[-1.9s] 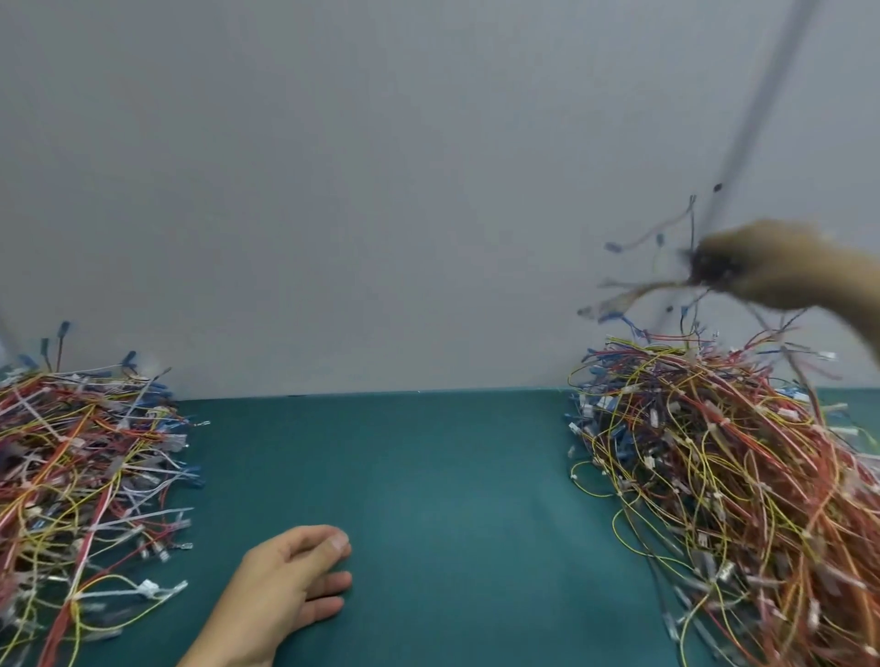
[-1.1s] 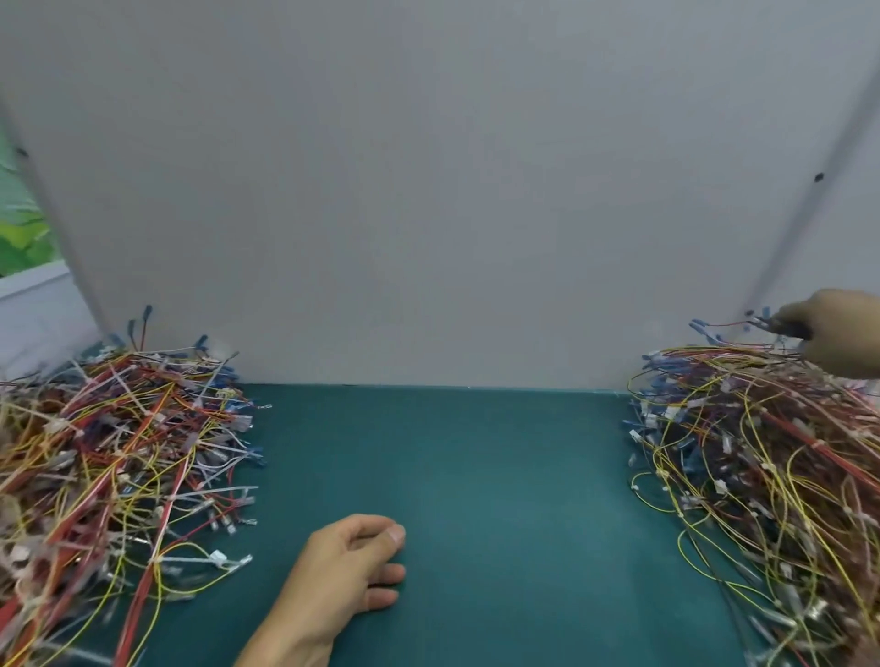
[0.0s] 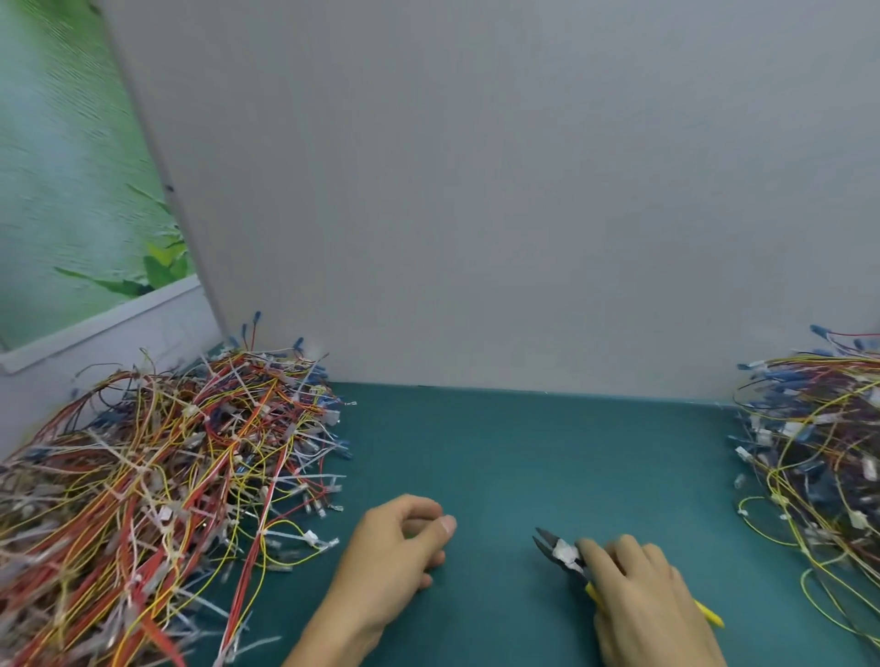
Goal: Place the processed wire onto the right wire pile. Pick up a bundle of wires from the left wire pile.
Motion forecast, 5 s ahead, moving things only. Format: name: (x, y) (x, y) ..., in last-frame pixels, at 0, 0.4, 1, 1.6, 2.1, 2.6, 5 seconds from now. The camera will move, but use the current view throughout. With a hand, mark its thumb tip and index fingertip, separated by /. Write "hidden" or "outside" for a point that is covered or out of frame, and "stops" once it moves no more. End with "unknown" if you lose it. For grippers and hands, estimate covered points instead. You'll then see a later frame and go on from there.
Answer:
red and yellow wire harness with white zip ties: hidden hidden hidden hidden (238, 364) (235, 329) (220, 305)
left hand: (449, 522)/(446, 516) (319, 401)/(312, 390) (240, 391)/(216, 389) (231, 329)/(203, 351) (274, 353)/(240, 371) (231, 324)/(224, 335) (338, 249)/(315, 265)
right hand: (630, 666)/(595, 595) (620, 632)/(598, 582) (614, 593)/(590, 576) (605, 620)/(593, 579) (605, 578)/(589, 567) (607, 580)/(589, 570) (594, 580)/(574, 552)

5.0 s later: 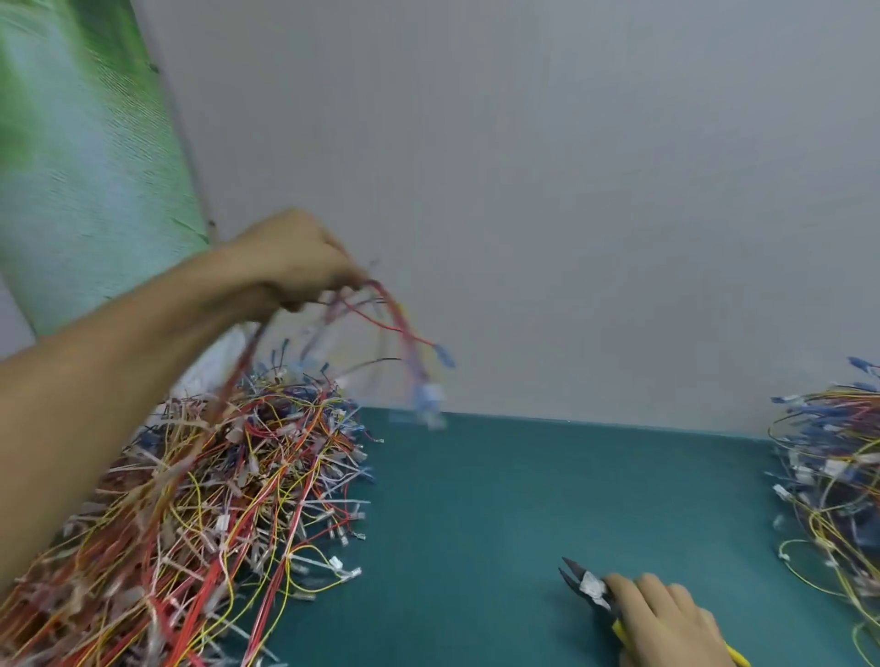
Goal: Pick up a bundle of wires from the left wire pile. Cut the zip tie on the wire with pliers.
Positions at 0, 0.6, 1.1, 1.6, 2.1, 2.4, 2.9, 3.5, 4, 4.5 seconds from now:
yellow-handled cutting pliers: (604, 598) (583, 602) (597, 507) (576, 530) (738, 573) (759, 604) (710, 557) (686, 589) (691, 580) (690, 557)
red and yellow wire harness with white zip ties: (259, 337) (425, 570) (448, 502) (451, 497) (580, 525) (545, 525) (525, 562) outside (579, 659) (559, 653)
white zip tie tail: hidden hidden hidden hidden hidden hidden (579, 551) (621, 643) (618, 625) (606, 618)
white zip tie tail: hidden hidden hidden hidden hidden hidden (582, 525) (635, 611) (634, 595) (607, 590)
left hand: (368, 283)/(347, 299) (586, 499)/(582, 522) (331, 552)/(382, 569) (245, 435)/(289, 428) (414, 392)/(446, 400) (377, 438)/(405, 446) (356, 469)/(382, 468) (458, 523)/(455, 517) (479, 532)/(480, 515) (455, 518)/(459, 509)
right hand: (624, 624)/(603, 593) (527, 469)/(494, 489) (579, 432)/(566, 444) (552, 456)/(548, 471) (670, 485)/(670, 503) (698, 591)/(705, 615) (682, 562)/(697, 574) (674, 594)/(698, 609) (663, 589)/(698, 598) (650, 573)/(682, 575)

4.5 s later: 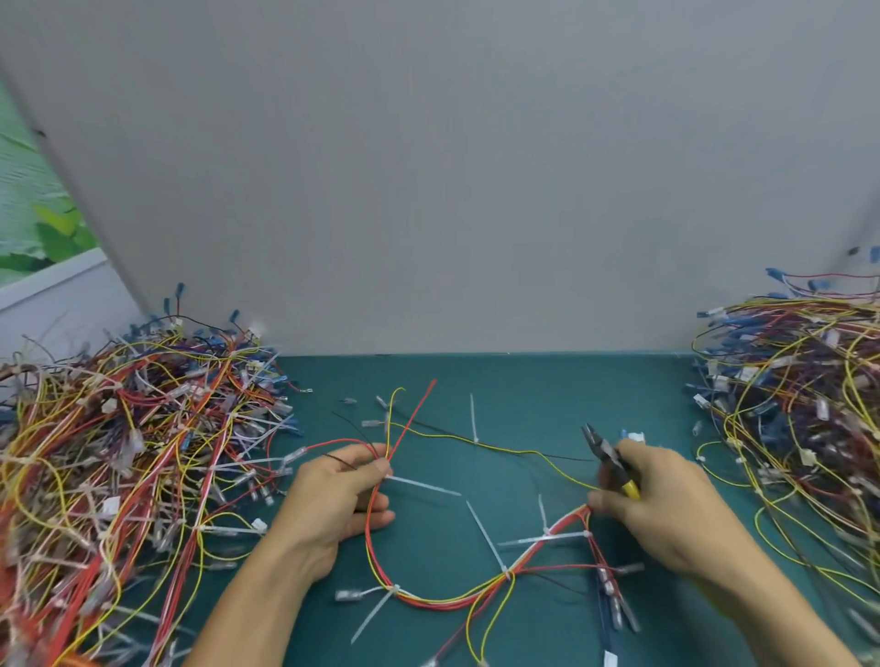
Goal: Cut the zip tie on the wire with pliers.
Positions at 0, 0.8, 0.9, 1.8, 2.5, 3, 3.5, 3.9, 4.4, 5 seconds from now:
yellow-handled cutting pliers: (620, 472) (670, 463) (702, 455) (658, 487) (641, 497) (700, 495) (676, 503) (679, 542) (653, 550) (646, 543)
red and yellow wire harness with white zip ties: (498, 578) (507, 583) (506, 582) (505, 587) (497, 585) (527, 565) (500, 573) (504, 580) (491, 573) (490, 574)
white zip tie tail: (542, 539) (552, 554) (552, 554) (551, 560) (549, 561) hidden hidden hidden hidden hidden
white zip tie tail: (543, 513) (563, 523) (562, 522) (559, 527) (556, 528) hidden hidden hidden hidden hidden
left hand: (390, 463)/(393, 452) (383, 476)/(386, 462) (380, 478)/(383, 464) (378, 489)/(378, 475) (394, 519)/(331, 534) (626, 494)/(625, 466) (636, 503)/(632, 502) (616, 494)/(617, 484) (607, 498)/(613, 497) (607, 497)/(614, 500)
right hand: (583, 491)/(612, 489) (616, 459)/(637, 483) (648, 458)/(663, 476) (636, 514)/(645, 504) (622, 524)/(636, 514) (682, 529)/(685, 501) (667, 502)/(680, 505) (695, 542)/(684, 524) (676, 556)/(658, 530) (664, 549)/(652, 521)

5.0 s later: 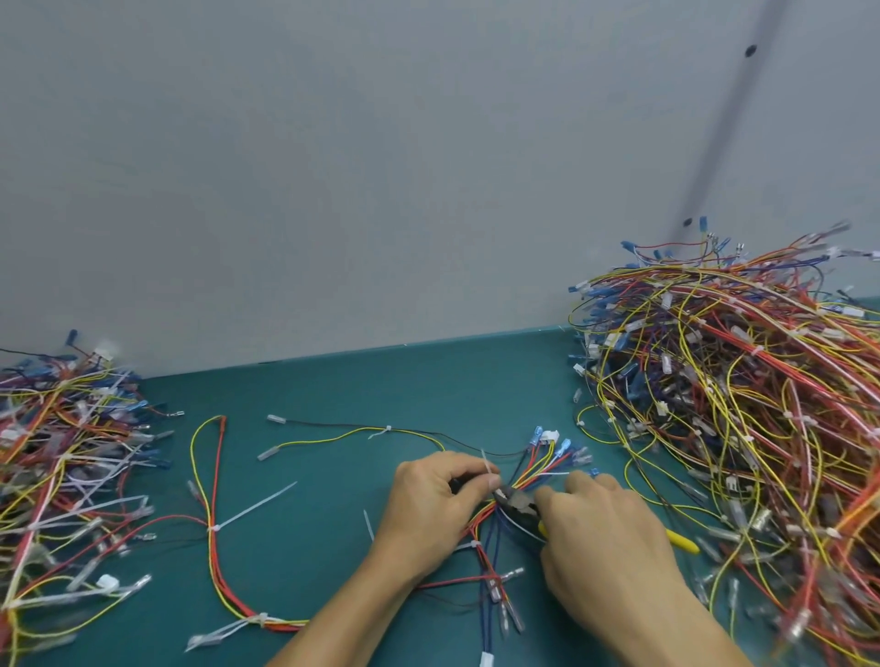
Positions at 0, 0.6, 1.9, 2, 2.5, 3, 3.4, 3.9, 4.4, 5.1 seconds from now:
yellow-handled cutting pliers: (531, 514) (533, 510) (531, 491) (528, 489) (515, 494) (508, 495) (506, 499) (527, 498) (510, 518) (491, 524)
red and yellow wire harness with white zip ties: (385, 578) (383, 580) (402, 584) (402, 585) (403, 584) (403, 585) (404, 585) (387, 595) (384, 583) (390, 578)
white zip tie tail: (487, 465) (487, 465) (467, 452) (467, 453) (469, 455) (468, 471) (470, 471) (391, 416) hidden hidden
white zip tie tail: hidden hidden hidden hidden hidden hidden hidden (436, 560) (459, 540) (459, 543)
left hand: (495, 476)/(500, 478) (496, 475)/(499, 481) (474, 460)/(486, 463) (474, 460)/(486, 462) (475, 462)/(487, 464) (467, 462)/(478, 466) (468, 461)/(479, 465) (403, 428)/(421, 429) (472, 539)/(485, 523) (479, 552)/(485, 542)
right hand: (545, 516)/(536, 492) (553, 513)/(542, 493) (549, 487)/(538, 469) (547, 482)/(534, 468) (537, 489)/(523, 477) (533, 495)/(517, 482) (531, 495)/(517, 487) (508, 498)/(520, 478) (503, 521)/(513, 512) (479, 533)/(496, 509)

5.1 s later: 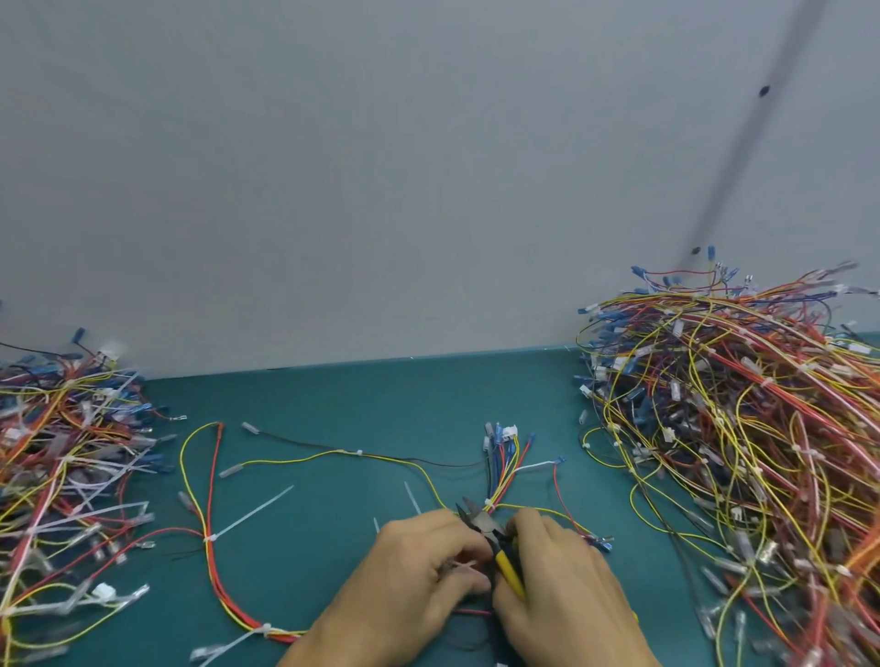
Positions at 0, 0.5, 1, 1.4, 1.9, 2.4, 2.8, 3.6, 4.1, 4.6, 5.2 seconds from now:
yellow-handled cutting pliers: (498, 546) (537, 536) (537, 600) (533, 589) (522, 584) (520, 619) (516, 641) (516, 645) (516, 643) (522, 653) (529, 626)
red and yellow wire harness with white zip ties: (395, 598) (391, 596) (394, 595) (395, 596) (398, 599) (383, 642) (374, 661) (371, 659) (371, 658) (369, 662) outside
white zip tie tail: (465, 564) (453, 538) (462, 538) (461, 543) (469, 548) (477, 553) (460, 543) (470, 549) (468, 549) (464, 547) (305, 564)
left hand: (486, 574)/(493, 565) (483, 541)/(490, 544) (492, 530)/(499, 523) (496, 528)/(502, 524) (483, 538)/(487, 551) (477, 572)/(486, 594) (467, 577)/(478, 595) (473, 586)/(484, 599) (471, 588)/(485, 599) (474, 583)/(483, 599) (311, 634)/(321, 588)
right hand: (485, 554)/(504, 531) (517, 538)/(531, 519) (527, 605)/(544, 577) (532, 585)/(541, 572) (565, 622)/(563, 648) outside outside/(559, 660) outside outside outside/(535, 641) (519, 636)/(514, 595)

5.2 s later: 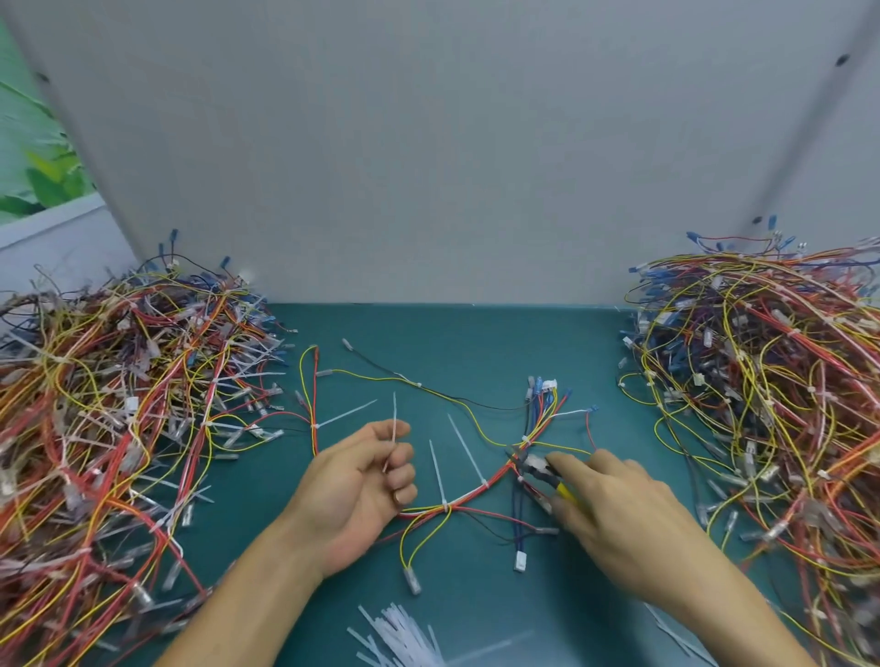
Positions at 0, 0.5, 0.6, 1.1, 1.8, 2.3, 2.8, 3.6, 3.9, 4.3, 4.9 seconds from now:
yellow-handled cutting pliers: (553, 479) (541, 474) (534, 484) (533, 499) (533, 515) (530, 512) (529, 513) (507, 493) (508, 504) (502, 518) (503, 519)
white zip tie tail: (466, 448) (466, 448) (466, 448) (472, 454) (473, 471) (472, 473) (474, 462) (399, 432) (419, 449) (421, 451) (426, 454)
left hand: (401, 455)/(406, 432) (435, 411)/(433, 451) (447, 425)/(459, 443) (476, 460)/(477, 453) (473, 473)/(480, 477) (477, 477)/(480, 479) (477, 468)/(480, 481) (423, 459)/(426, 466) (453, 480)/(450, 485) (455, 480)/(454, 486) (461, 484)/(461, 488)
right hand: (545, 480)/(544, 461) (530, 477)/(554, 489) (530, 485)/(546, 486) (534, 496)/(552, 497) (533, 508)/(551, 504) (561, 559)/(572, 542) (545, 510)/(545, 501) (495, 492)/(505, 483) (497, 507)/(518, 495) (500, 520)/(534, 510) (499, 521)/(536, 516)

